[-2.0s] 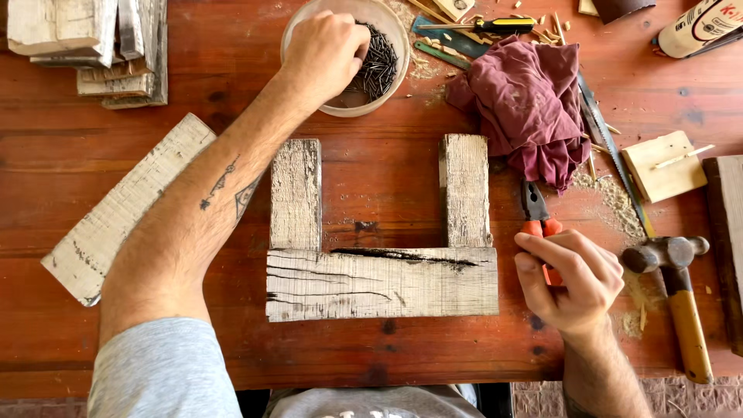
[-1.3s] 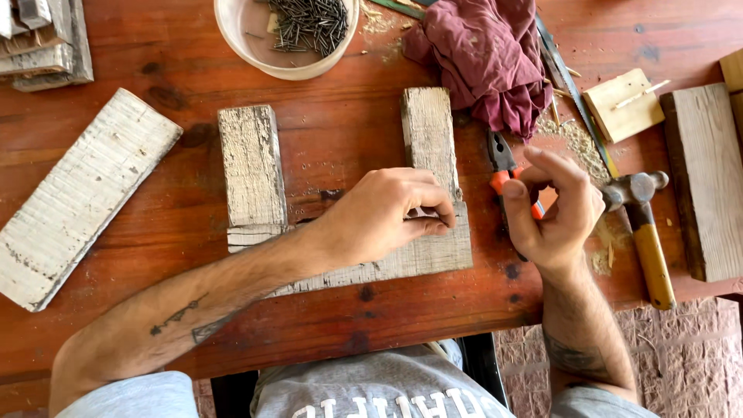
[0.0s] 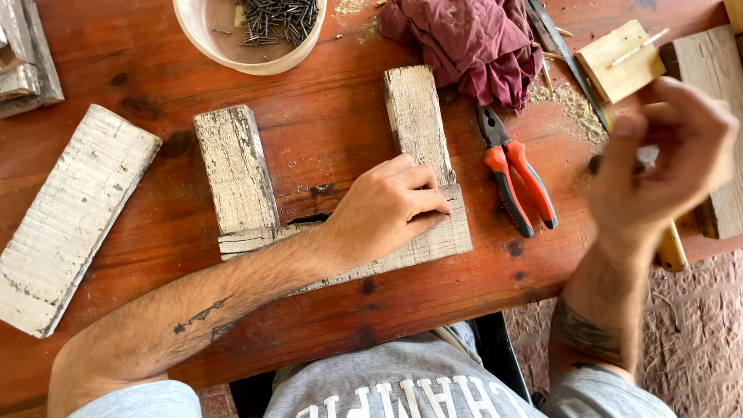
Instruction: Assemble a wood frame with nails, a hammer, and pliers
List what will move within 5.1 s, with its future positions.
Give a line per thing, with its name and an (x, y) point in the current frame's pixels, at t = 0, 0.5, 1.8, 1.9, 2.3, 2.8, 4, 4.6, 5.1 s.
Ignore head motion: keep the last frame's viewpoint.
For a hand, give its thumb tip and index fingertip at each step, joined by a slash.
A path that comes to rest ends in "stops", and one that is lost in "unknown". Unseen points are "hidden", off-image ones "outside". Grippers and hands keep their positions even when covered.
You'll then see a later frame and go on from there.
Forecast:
ball-peen hammer with yellow wooden handle: (666, 230) (649, 186) (528, 248) (529, 252) (568, 219) (515, 251) (552, 261) (546, 257) (627, 218)
left hand: (444, 219)/(444, 213) (445, 219)/(443, 214) (445, 220)/(438, 220) (447, 221)/(440, 220) (443, 221)/(438, 222) (446, 223)/(436, 220) (436, 274)/(410, 179) (450, 225)/(444, 220) (449, 227)/(446, 218)
right hand: (634, 125)/(657, 108) (637, 206)/(659, 208) (545, 248)/(544, 273) (552, 250)/(533, 261) (559, 236)/(563, 247) (523, 268)/(549, 262) (552, 280)/(554, 258) (548, 277)/(556, 257) (590, 229)/(591, 232)

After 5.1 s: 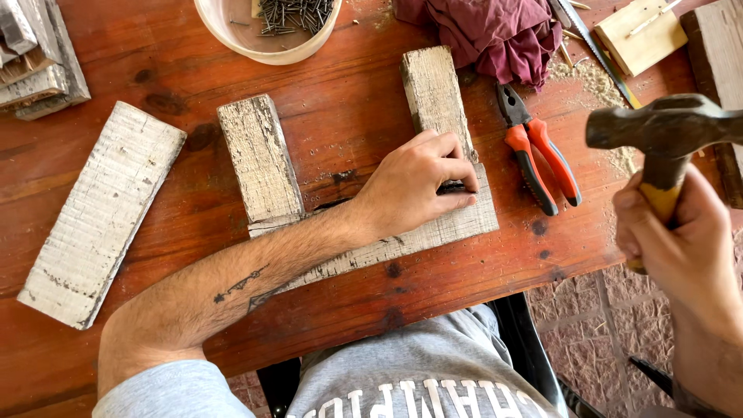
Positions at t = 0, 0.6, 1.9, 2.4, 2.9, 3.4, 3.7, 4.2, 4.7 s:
ball-peen hammer with yellow wooden handle: (662, 181) (674, 170) (682, 166) stops
orange and grey pliers: (527, 136) (527, 136) (507, 270) (496, 260) (498, 258) (490, 252) (491, 252) (488, 252) (498, 251)
left hand: (474, 204)/(471, 195) (471, 203)/(468, 198) (475, 204)/(472, 197) (472, 200)/(476, 194) (466, 200)/(478, 191) (477, 183)/(471, 186) (479, 181)/(478, 181) (479, 175)/(473, 172) (474, 162)/(474, 171)
right hand: (619, 199)/(621, 201) (653, 180)/(678, 156) (538, 307)/(528, 323) (523, 291)/(518, 314) (525, 288)/(481, 266) (507, 278)/(478, 299) (508, 275)/(466, 278) (507, 271)/(461, 272) (512, 263)/(512, 300)

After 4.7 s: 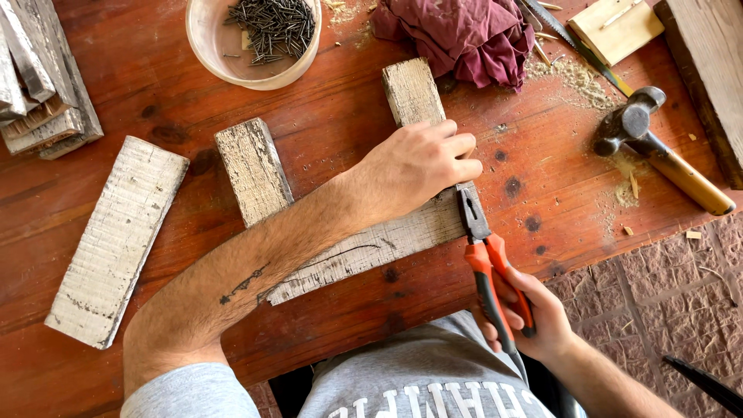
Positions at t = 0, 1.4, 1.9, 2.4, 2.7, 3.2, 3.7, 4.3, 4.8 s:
orange and grey pliers: (485, 251) (475, 250) (469, 252) (459, 250) (459, 250) (460, 251) (456, 251) (440, 251) (444, 252)
left hand: (453, 166)/(454, 175) (455, 186)/(461, 196) (462, 192)/(462, 202) (467, 195)/(468, 204) (469, 196)/(467, 206) (469, 195)/(466, 205) (459, 192)/(464, 204) (466, 197)/(469, 207) (449, 193)/(459, 205)
right hand: (505, 262)/(508, 299) (497, 274)/(469, 284) (492, 272)/(454, 259) (485, 269)/(437, 267) (486, 269)/(437, 268) (485, 271)/(440, 263) (478, 271)/(431, 273) (441, 281)/(422, 296) (436, 284)/(422, 287)

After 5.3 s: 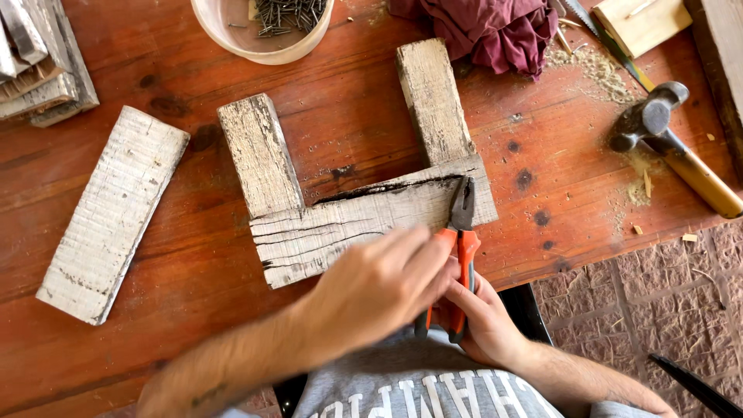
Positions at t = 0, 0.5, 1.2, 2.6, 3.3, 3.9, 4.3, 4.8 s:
orange and grey pliers: (457, 242) (458, 244) (450, 243) (377, 210) (370, 197) (376, 204) (381, 208) (402, 208)
left hand: (453, 262)/(448, 245) (419, 302)/(423, 309) (421, 288)/(420, 336) (344, 239)/(360, 203) (323, 219)/(328, 218) (356, 233)/(336, 228) (354, 244)/(339, 232) (375, 293)/(359, 222)
right hand: (441, 280)/(427, 282) (445, 275)/(422, 269) (462, 259)/(413, 256) (472, 179)/(468, 174) (466, 180)/(472, 172) (464, 179)/(469, 175) stops

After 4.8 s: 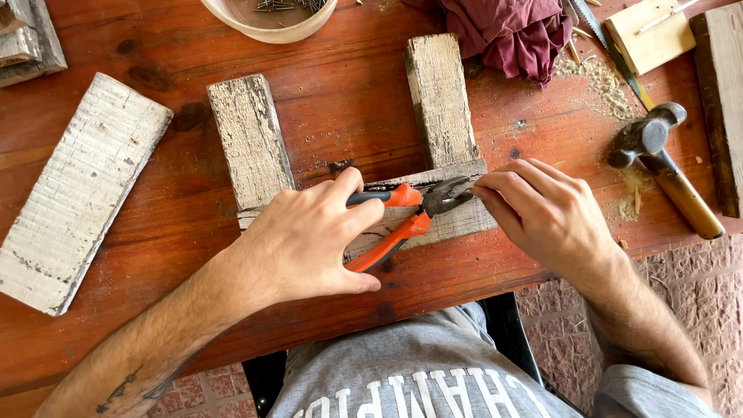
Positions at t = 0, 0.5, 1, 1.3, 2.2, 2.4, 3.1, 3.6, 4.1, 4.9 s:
ball-peen hammer with yellow wooden handle: (665, 171) (665, 171) (665, 171) (665, 171) (667, 175) (648, 191) (577, 206) (596, 217) (640, 230) (551, 202)
left hand: (374, 295)/(363, 221) (364, 267)/(375, 210) (373, 246)/(389, 182) (397, 254)/(391, 177) (397, 245)/(389, 182) stops
right hand: (477, 187)/(483, 187) (480, 189)/(487, 190) (480, 189)/(487, 190) (479, 188)/(483, 188) (658, 186)/(683, 186) (674, 190)/(621, 208) (577, 235)/(577, 233) (574, 237)/(574, 236) (603, 230)/(593, 246) (552, 225)/(567, 234)

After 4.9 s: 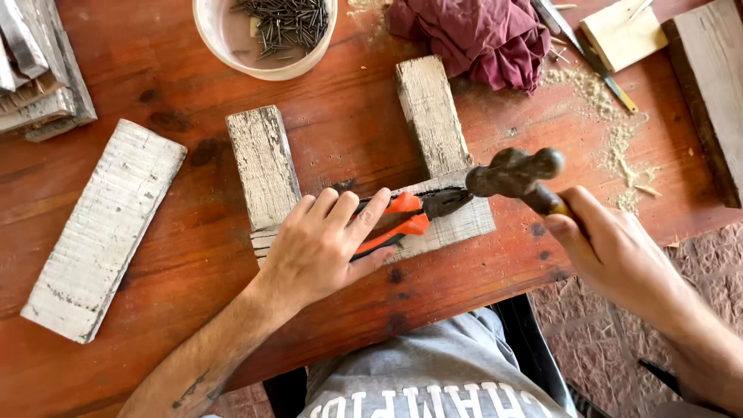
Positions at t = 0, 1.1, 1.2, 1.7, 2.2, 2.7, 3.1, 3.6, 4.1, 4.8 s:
ball-peen hammer with yellow wooden handle: (543, 201) (560, 210) (567, 204) (549, 220) (561, 192) (537, 179) (532, 166) (543, 176) (549, 227) (636, 234)
orange and grey pliers: (410, 214) (351, 118) stops
left hand: (397, 253)/(386, 190) (342, 158)/(323, 153) (342, 165)/(316, 156) (462, 244)/(464, 143) (470, 241)/(471, 147) (438, 261)/(435, 170) (441, 257)/(437, 171) (461, 257)/(440, 164) (461, 250)/(443, 152) (459, 248)/(440, 154)
right hand: (548, 223)/(565, 231) (566, 229)/(564, 219) (569, 226)/(564, 216) (555, 239)/(557, 224) (515, 217)/(523, 195) (481, 209)/(508, 199) (473, 192)/(501, 186) (516, 193)/(531, 184) (578, 245)/(564, 261) (615, 242)/(585, 249)

